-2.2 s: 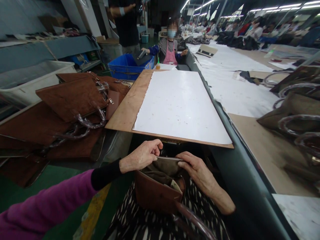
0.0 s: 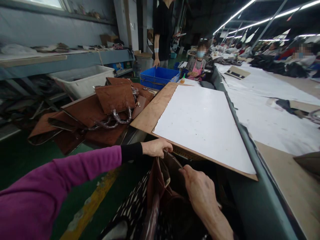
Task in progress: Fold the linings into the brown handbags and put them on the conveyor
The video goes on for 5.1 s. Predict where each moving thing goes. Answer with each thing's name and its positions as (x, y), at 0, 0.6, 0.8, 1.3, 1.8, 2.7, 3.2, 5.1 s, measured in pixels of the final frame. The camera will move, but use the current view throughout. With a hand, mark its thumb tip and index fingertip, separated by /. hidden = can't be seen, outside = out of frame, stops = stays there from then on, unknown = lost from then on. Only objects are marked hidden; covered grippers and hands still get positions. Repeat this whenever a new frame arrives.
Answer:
brown handbag with olive lining: (170, 193) (169, 189) (170, 190) (170, 190) (171, 186) (169, 184) (169, 185) (178, 160)
left hand: (162, 159)/(170, 158) (169, 157)/(172, 152) (172, 158)/(172, 158) (176, 156)/(172, 160) (167, 152)/(172, 152) (165, 151)/(168, 154) (166, 151)/(166, 154) (174, 159)/(172, 160)
right hand: (182, 171)/(184, 179) (183, 167)/(186, 175) (184, 168)/(187, 176) (186, 167)/(188, 176) (185, 166)/(187, 173) (181, 163)/(182, 168) (183, 162)/(184, 167) unknown

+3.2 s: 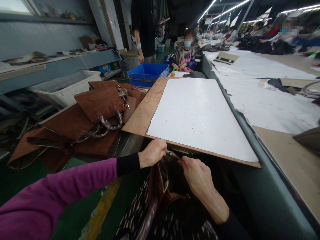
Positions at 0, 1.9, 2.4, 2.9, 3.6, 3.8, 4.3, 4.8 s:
brown handbag with olive lining: (170, 189) (177, 159) (170, 163) (173, 172) (156, 179) (159, 184) (164, 187) (164, 189)
left hand: (163, 152)/(163, 155) (172, 159)/(171, 161) (164, 163)/(168, 150) (160, 193)/(157, 163) (131, 159)/(141, 156) (136, 164)/(145, 161) (155, 163)/(163, 156) (161, 166)/(161, 166)

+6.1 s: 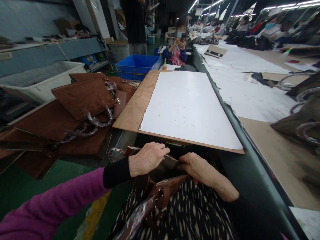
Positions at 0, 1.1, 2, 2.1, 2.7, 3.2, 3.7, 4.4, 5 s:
brown handbag with olive lining: (161, 179) (157, 183) (155, 180) (155, 180) (154, 180) (154, 181) (155, 182) (157, 186) (157, 186)
left hand: (163, 157)/(167, 155) (168, 159)/(165, 161) (143, 155)/(145, 148) (144, 154)/(146, 150) (147, 153)/(148, 153) (148, 155)/(150, 156) (150, 159)/(151, 160) (146, 164)/(148, 161) (142, 158)/(144, 160)
right hand: (181, 167)/(186, 175) (173, 164)/(174, 167) (167, 161)/(166, 164) (167, 160)/(167, 165) (166, 158)/(166, 164) (166, 159)/(167, 164) (161, 157)/(160, 161) (156, 159)/(159, 166) (156, 158)/(159, 166)

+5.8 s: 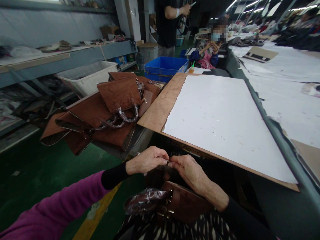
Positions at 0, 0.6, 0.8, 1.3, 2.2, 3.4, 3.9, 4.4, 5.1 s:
brown handbag with olive lining: (180, 195) (179, 197) (178, 197) (177, 197) (183, 197) (202, 202) (192, 193) (186, 189) (187, 192)
left hand: (166, 163)/(169, 165) (164, 160)/(162, 165) (164, 161)/(162, 164) (165, 161)/(163, 166) (166, 164)/(164, 172) (164, 143)/(167, 135) unknown
right hand: (172, 162)/(173, 172) (172, 162)/(175, 173) (171, 163)/(174, 174) (169, 162)/(170, 171) (196, 175)/(201, 185) (218, 169)/(205, 156) unknown

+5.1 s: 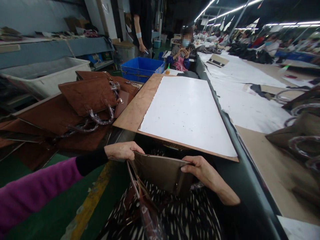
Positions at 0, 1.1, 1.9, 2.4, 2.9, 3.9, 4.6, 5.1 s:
brown handbag with olive lining: (159, 181) (161, 179) (157, 181) (156, 181) (154, 181) (162, 178) (157, 184) (176, 182)
left hand: (131, 162)/(147, 162) (144, 161)/(150, 162) (146, 162)/(153, 162) (147, 162)/(154, 162) (147, 161)/(154, 162) (154, 161)/(147, 163) (157, 166)/(152, 167) (142, 157)/(142, 146)
right hand: (184, 169)/(183, 172) (181, 158)/(176, 160) (170, 158)/(167, 159) (162, 158)/(160, 158) (157, 158)/(155, 161) (186, 162)/(182, 163) (167, 167)/(168, 167) (174, 150)/(168, 153)

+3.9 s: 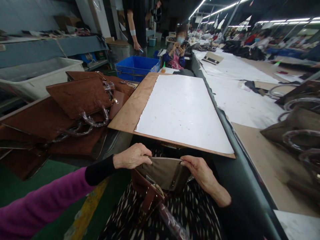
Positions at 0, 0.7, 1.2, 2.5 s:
brown handbag with olive lining: (160, 180) (155, 186) (174, 183) (152, 197)
left hand: (151, 163)/(144, 165) (154, 167)/(149, 169) (137, 160)/(138, 148) (134, 167)/(137, 167)
right hand: (183, 161)/(179, 163) (164, 168)/(166, 168) (171, 151)/(165, 153) (170, 171)/(168, 172)

